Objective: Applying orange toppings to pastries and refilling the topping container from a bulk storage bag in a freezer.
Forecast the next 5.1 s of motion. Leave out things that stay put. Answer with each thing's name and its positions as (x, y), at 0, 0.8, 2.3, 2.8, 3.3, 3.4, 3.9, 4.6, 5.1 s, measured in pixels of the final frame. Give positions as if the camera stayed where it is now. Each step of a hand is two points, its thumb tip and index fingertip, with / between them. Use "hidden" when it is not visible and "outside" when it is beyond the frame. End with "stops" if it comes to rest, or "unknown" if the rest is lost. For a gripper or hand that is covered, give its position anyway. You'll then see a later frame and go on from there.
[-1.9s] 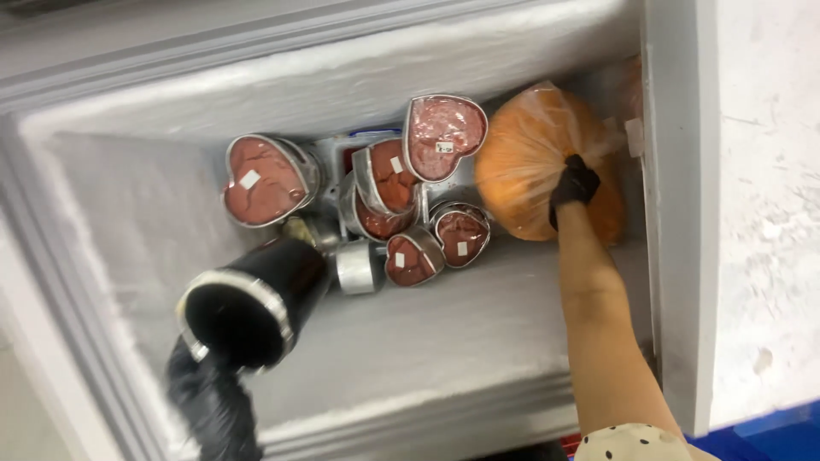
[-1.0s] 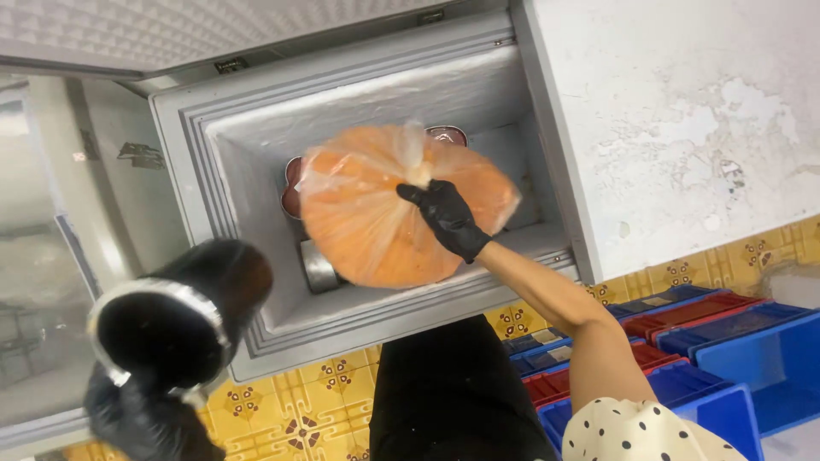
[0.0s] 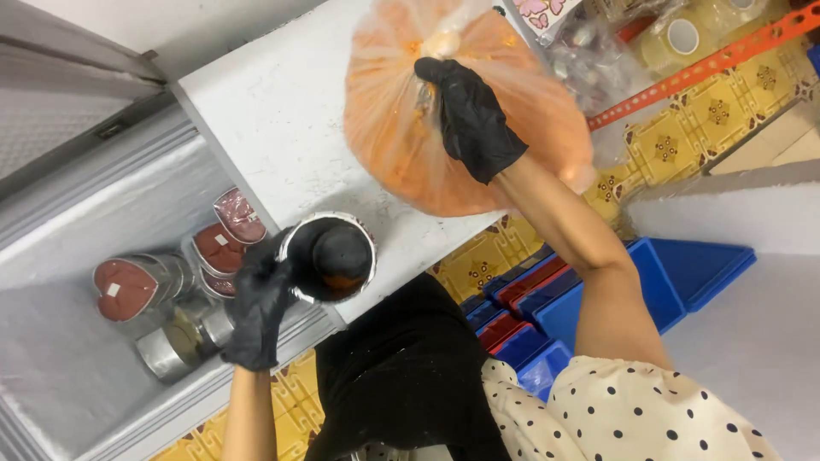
clear plastic bag of orange shredded topping: (459, 113) (459, 121) (463, 142) (462, 138) (462, 138) (462, 138) (462, 138) (462, 123) (458, 122)
black can with foil rim: (327, 257) (364, 216) (364, 216) (375, 222) (422, 220) (422, 220) (415, 221) (412, 233) (412, 233)
handful of orange shredded topping: hidden hidden hidden (466, 139) (498, 104) (500, 98) (417, 225) (407, 233) (407, 233)
left hand: (285, 265)/(280, 240) (464, 146)/(474, 132) (433, 157)/(443, 145) (347, 219)/(348, 201) (396, 219)/(398, 206) (396, 218)/(398, 204) (394, 220)/(394, 203) (416, 143)/(408, 103) (419, 125)/(423, 82)
right hand: (449, 86)/(424, 75) (487, 145)/(485, 126) (450, 160)/(460, 123) (465, 148)/(466, 129) (485, 115)/(492, 92) (486, 110)/(493, 88) (428, 227)/(418, 201) (471, 140)/(468, 133) (449, 140)/(444, 126)

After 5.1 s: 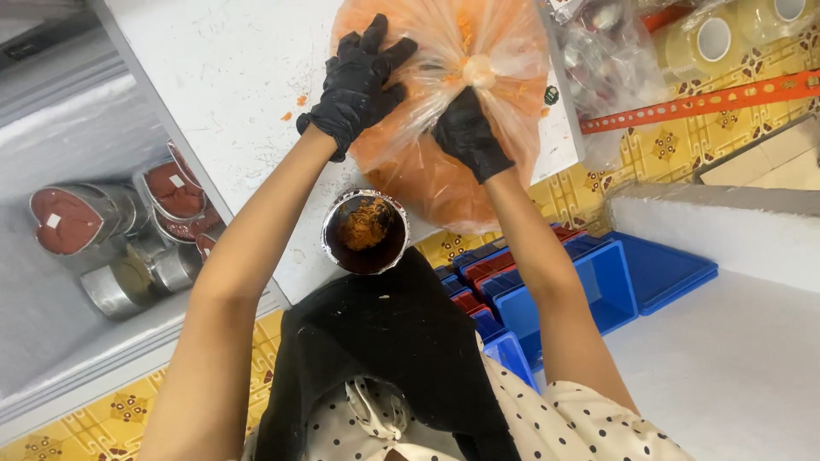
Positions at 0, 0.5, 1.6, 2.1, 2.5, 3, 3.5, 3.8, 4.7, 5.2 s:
clear plastic bag of orange shredded topping: (443, 102) (442, 108) (444, 111) (445, 110) (443, 116) (454, 114) (449, 117) stops
handful of orange shredded topping: hidden hidden hidden (458, 130) (478, 121) (424, 179) (365, 223) stops
left hand: (399, 96)/(409, 47) (398, 97)/(405, 41) (441, 88)/(425, 74) (431, 88)/(438, 73) (418, 101)/(428, 78) (364, 83)/(359, 64) (383, 109)/(382, 72) (376, 107)/(392, 58) (365, 116)/(380, 54) (368, 110)/(372, 54)
right hand: (433, 117)/(430, 100) (428, 121)/(438, 94) (461, 138)/(467, 107) (457, 135)/(460, 107) (468, 127)/(482, 101) (409, 190)/(411, 156) (402, 214)/(390, 195) (453, 137)/(459, 108) (423, 138)/(423, 115) (417, 123)/(419, 105)

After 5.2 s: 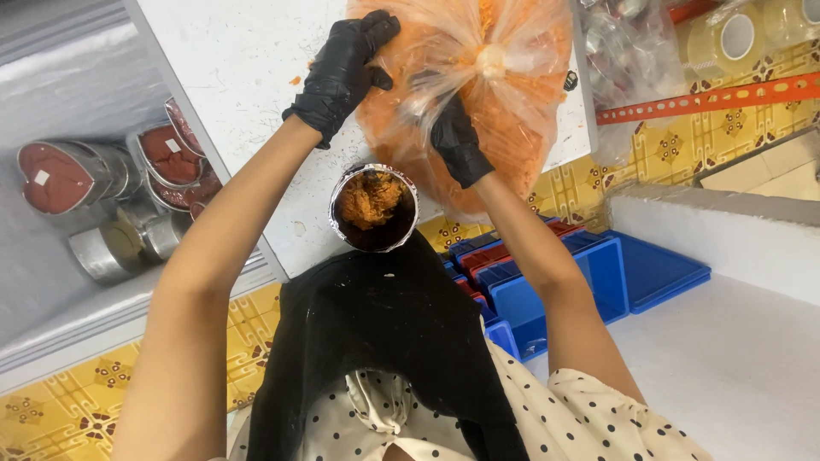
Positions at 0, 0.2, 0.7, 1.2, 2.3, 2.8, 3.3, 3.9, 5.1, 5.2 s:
clear plastic bag of orange shredded topping: (464, 95) (464, 95) (468, 95) (468, 91) (467, 105) (468, 119) (465, 104) (458, 93) (466, 97) (464, 96)
handful of orange shredded topping: hidden hidden (469, 108) (489, 97) (403, 185) (362, 205) (371, 204) stops
left hand: (384, 81)/(393, 20) (389, 82)/(393, 21) (386, 85)/(396, 20) (390, 86)/(396, 20) (380, 69)/(408, 55) (380, 67)/(400, 56) (377, 72)/(388, 26) (363, 77)/(348, 8) (373, 113)/(368, 18) (371, 113)/(366, 18)
right hand: (430, 100)/(434, 82) (423, 90)/(426, 75) (480, 113)/(475, 91) (481, 97)/(493, 80) (402, 205)/(405, 155) (386, 219)/(365, 196) (492, 108)/(488, 95) (417, 106)/(418, 84) (438, 79)/(398, 83) (440, 82)/(406, 87)

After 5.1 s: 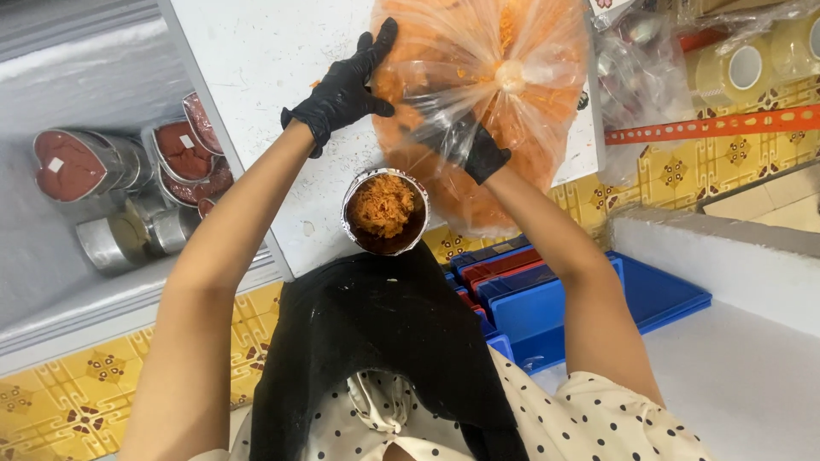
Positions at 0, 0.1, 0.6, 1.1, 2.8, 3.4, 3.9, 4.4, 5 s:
clear plastic bag of orange shredded topping: (482, 105) (480, 104) (476, 110) (475, 108) (476, 117) (489, 83) (309, 100) (62, 236) (212, 159)
left hand: (389, 116)/(392, 23) (388, 115)/(389, 23) (389, 113)/(387, 22) (388, 113)/(386, 24) (507, 93)/(561, 45) unknown
right hand: (453, 87)/(414, 89) (455, 91)/(421, 94) (449, 127)/(454, 106) (472, 131)/(488, 110) (475, 218)/(474, 198) (538, 171)/(562, 151) (447, 20)/outside (172, 307)/(156, 259) (291, 353)/(289, 337)

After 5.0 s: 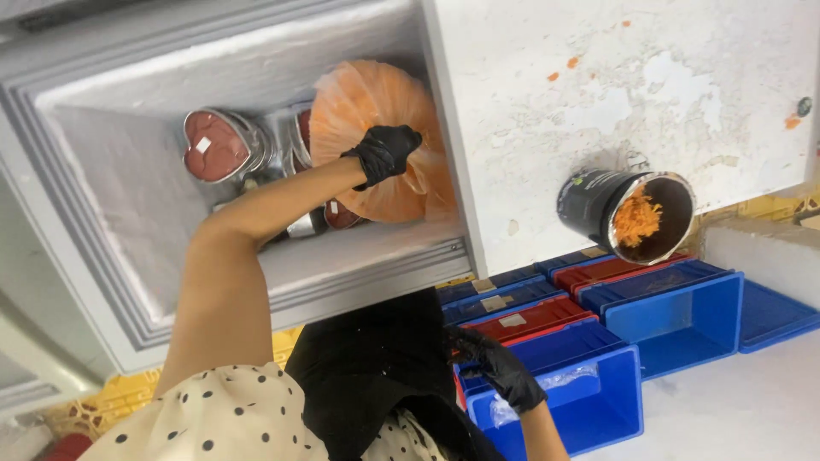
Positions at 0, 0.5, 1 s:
left hand: (402, 163)/(411, 145) (465, 137)/(472, 128) (447, 178)/(452, 174)

